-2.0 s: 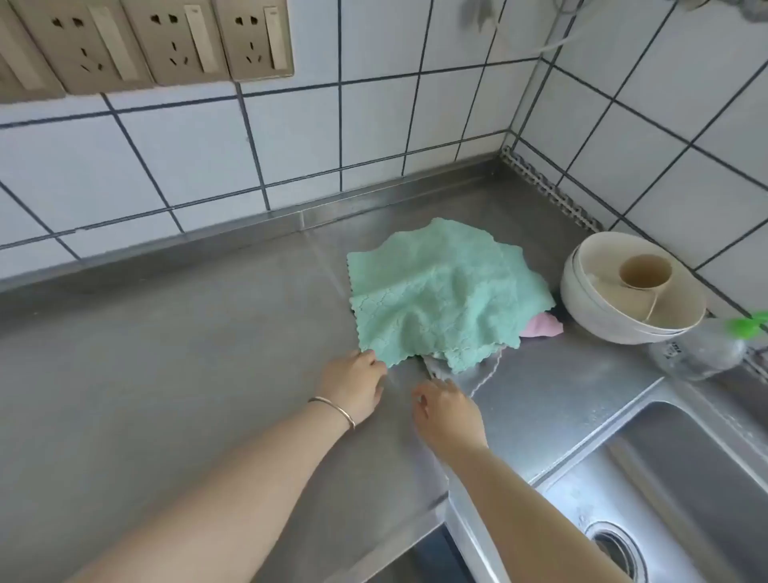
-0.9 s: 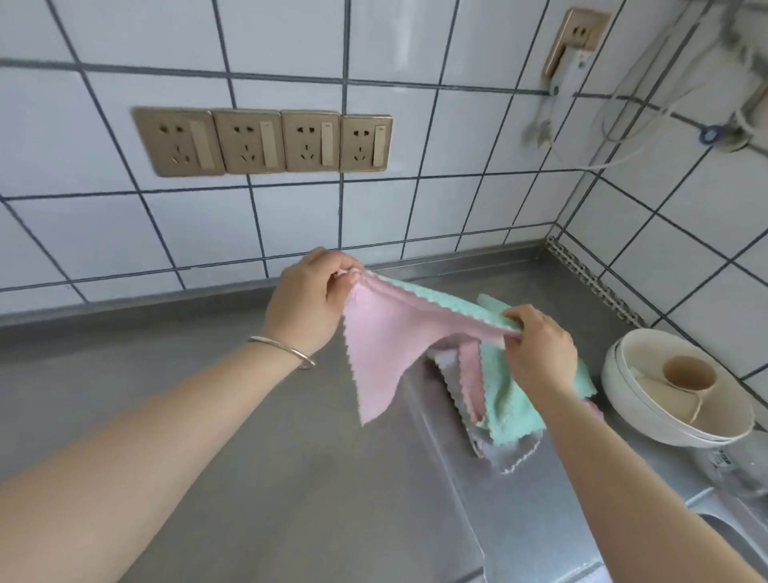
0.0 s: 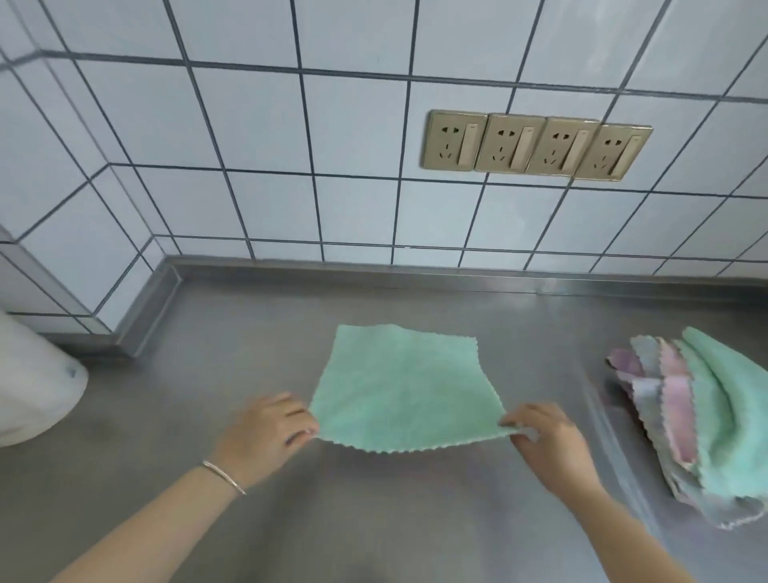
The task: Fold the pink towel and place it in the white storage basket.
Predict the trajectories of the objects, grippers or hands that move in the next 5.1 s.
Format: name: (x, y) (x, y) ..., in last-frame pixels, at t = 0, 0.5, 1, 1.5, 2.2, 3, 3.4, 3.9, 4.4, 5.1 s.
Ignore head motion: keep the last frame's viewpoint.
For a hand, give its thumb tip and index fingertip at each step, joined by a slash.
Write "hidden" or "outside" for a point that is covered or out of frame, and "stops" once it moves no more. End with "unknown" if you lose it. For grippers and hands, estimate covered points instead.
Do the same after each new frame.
green and pink towel: (406, 391) (401, 428) (401, 430) (402, 416) (403, 421) (408, 438) (408, 438) (410, 439) (409, 432) (366, 427)
left hand: (315, 430)/(308, 438) (313, 388)/(311, 388) (325, 356)/(320, 358) (366, 450)/(365, 418) (298, 479)/(320, 473) (316, 417)/(312, 424) (322, 412)/(317, 419) (405, 442)/(399, 427) (440, 461)/(437, 430) (328, 410)/(328, 402)
right hand: (518, 450)/(502, 432) (489, 402)/(482, 397) (473, 374)/(473, 380) (431, 482)/(429, 458) (491, 479)/(482, 483) (476, 413)/(474, 413) (478, 412)/(482, 411) (499, 436)/(506, 441) (484, 454)/(489, 438) (388, 495)/(376, 432)

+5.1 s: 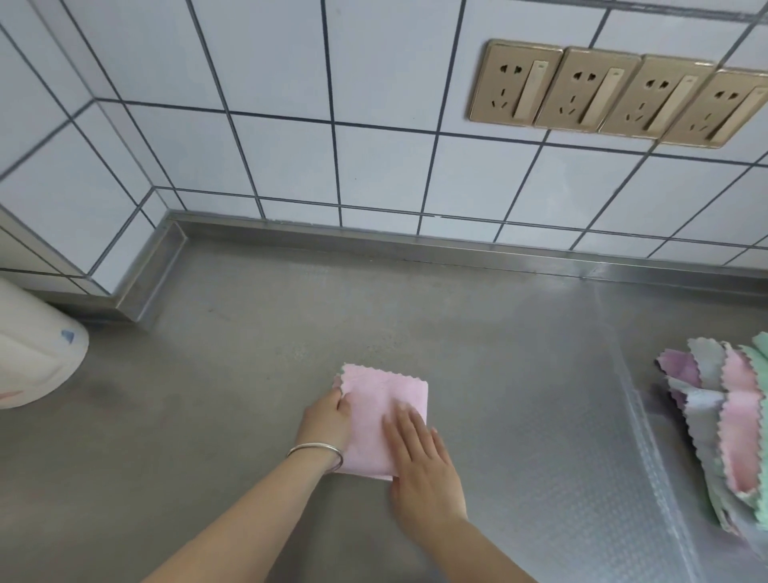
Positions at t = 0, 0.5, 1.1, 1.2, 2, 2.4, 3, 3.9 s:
green and pink towel: (379, 421) (379, 425) (381, 426) (380, 427) (430, 453) outside hidden hidden
left hand: (338, 398)/(339, 386) (337, 404)/(327, 383) (378, 440)/(370, 383) (373, 437)/(369, 387) (409, 414)/(405, 438) outside unknown
right hand: (399, 493)/(390, 426) (377, 497)/(381, 438) (390, 428)/(403, 424) (389, 427)/(397, 405) (464, 447)/(461, 444) outside unknown

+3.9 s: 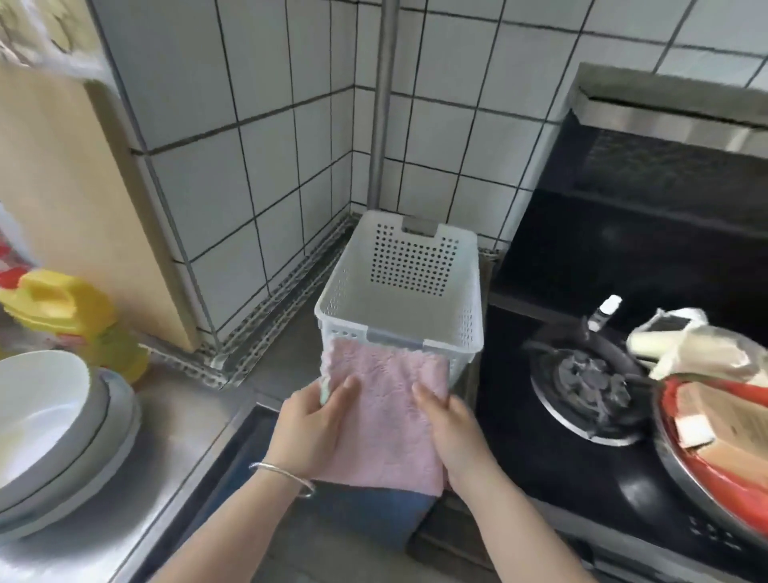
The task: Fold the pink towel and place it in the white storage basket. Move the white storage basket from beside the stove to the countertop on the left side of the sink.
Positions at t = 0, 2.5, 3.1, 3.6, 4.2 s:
green and pink towel: (383, 416) (388, 269) (408, 286) (408, 286) (324, 365)
white perforated storage basket: (404, 295) (404, 295) (404, 295) (401, 307) (295, 400)
left hand: (357, 369)/(340, 415) (419, 270)/(424, 269) (365, 313)/(342, 330) (376, 329)/(392, 331) (82, 537)/(129, 522)
right hand: (410, 378)/(401, 386) (402, 249)/(398, 252) (433, 241)/(424, 231) (421, 231)/(415, 220) (349, 277)/(361, 291)

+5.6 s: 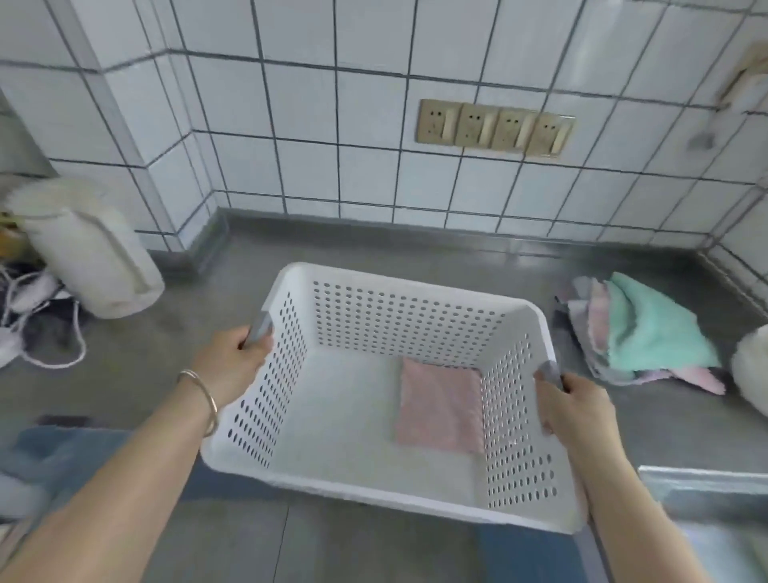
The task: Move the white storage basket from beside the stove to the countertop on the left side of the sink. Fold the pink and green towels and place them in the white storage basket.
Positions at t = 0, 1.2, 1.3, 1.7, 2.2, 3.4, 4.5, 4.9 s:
green and pink towel: (439, 406) (317, 237) (315, 234) stops
white perforated storage basket: (394, 397) (283, 231) (280, 228) (277, 225) (270, 220) stops
green and pink towel: (654, 327) (654, 327) (654, 327) (654, 327) (654, 327) (657, 323) (493, 258) (447, 209)
left hand: (272, 331)/(273, 356) (192, 184)/(193, 193) (189, 180)/(190, 190) (186, 177)/(188, 189) (365, 153)/(371, 141) (602, 346)/(620, 344) (447, 187)/(451, 185) (394, 175)/(396, 173)
right hand: (546, 378)/(542, 404) (357, 196)/(355, 200) (355, 195)/(352, 198) (346, 188)/(344, 196) (413, 224)/(413, 222) (620, 352)/(617, 353) (571, 211)/(587, 214) (526, 205)/(523, 204)

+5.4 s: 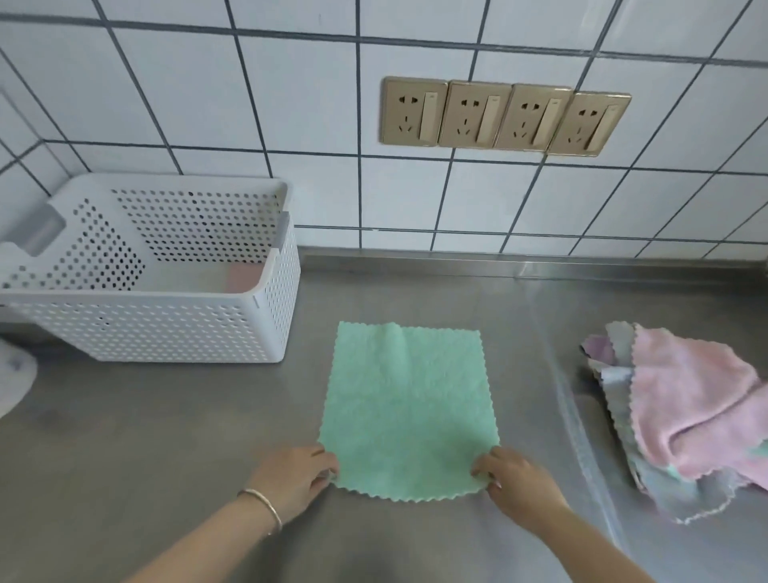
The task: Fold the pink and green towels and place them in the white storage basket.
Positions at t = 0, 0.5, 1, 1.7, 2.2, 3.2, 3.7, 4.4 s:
green and pink towel: (408, 409) (412, 400) (413, 389) (416, 401) (411, 411) (413, 440) (413, 410) (411, 404)
left hand: (322, 512)/(327, 482) (330, 355)/(334, 366) (335, 343)/(342, 353) (374, 456)/(385, 439) (358, 501)/(353, 463) (326, 443)/(321, 455) (330, 393)/(336, 400) (331, 387)/(329, 393)
right hand: (489, 482)/(468, 470) (491, 374)/(489, 382) (490, 361)/(487, 369) (413, 475)/(418, 439) (471, 527)/(473, 497) (496, 438)/(505, 451) (486, 391)/(481, 399) (483, 386)/(485, 392)

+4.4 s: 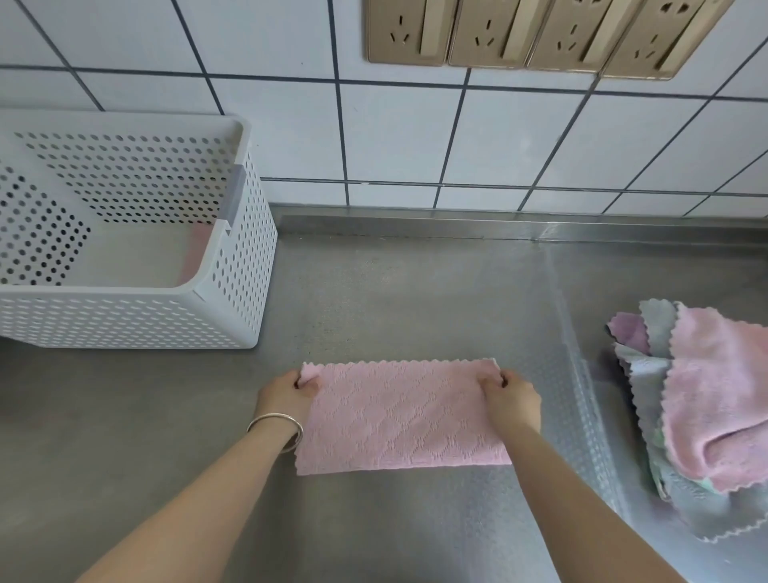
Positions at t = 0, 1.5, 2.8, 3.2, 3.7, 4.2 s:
green and pink towel: (402, 415) (357, 415) (357, 417) (361, 411) (362, 416) (296, 339)
left hand: (314, 376)/(313, 382) (401, 394)/(398, 394) (345, 430)/(342, 399) (362, 432)/(352, 386) (315, 416)/(303, 413) (233, 335)/(194, 350)
right hand: (490, 375)/(492, 380) (409, 441)/(408, 440) (376, 440)/(385, 394) (372, 424)/(386, 371) (403, 421)/(403, 431) (356, 341)/(358, 363)

